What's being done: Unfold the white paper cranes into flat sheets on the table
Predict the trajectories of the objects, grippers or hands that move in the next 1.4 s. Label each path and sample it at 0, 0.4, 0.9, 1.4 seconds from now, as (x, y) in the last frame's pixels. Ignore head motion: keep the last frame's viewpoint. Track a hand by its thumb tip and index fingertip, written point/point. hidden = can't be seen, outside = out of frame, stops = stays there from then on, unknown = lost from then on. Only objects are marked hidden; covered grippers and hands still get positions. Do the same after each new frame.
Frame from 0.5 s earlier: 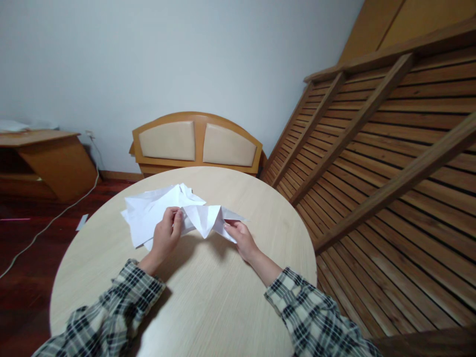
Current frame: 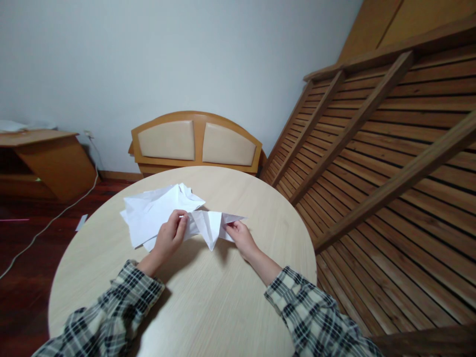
creased white origami paper: (211, 226) (209, 219) (211, 213) (210, 233)
left hand: (186, 217)/(188, 218) (177, 211)/(180, 213) (183, 214)/(184, 219) (183, 209)/(184, 216)
right hand: (223, 225)/(222, 223) (231, 220)/(229, 220) (236, 215)/(235, 216) (241, 213)/(237, 221)

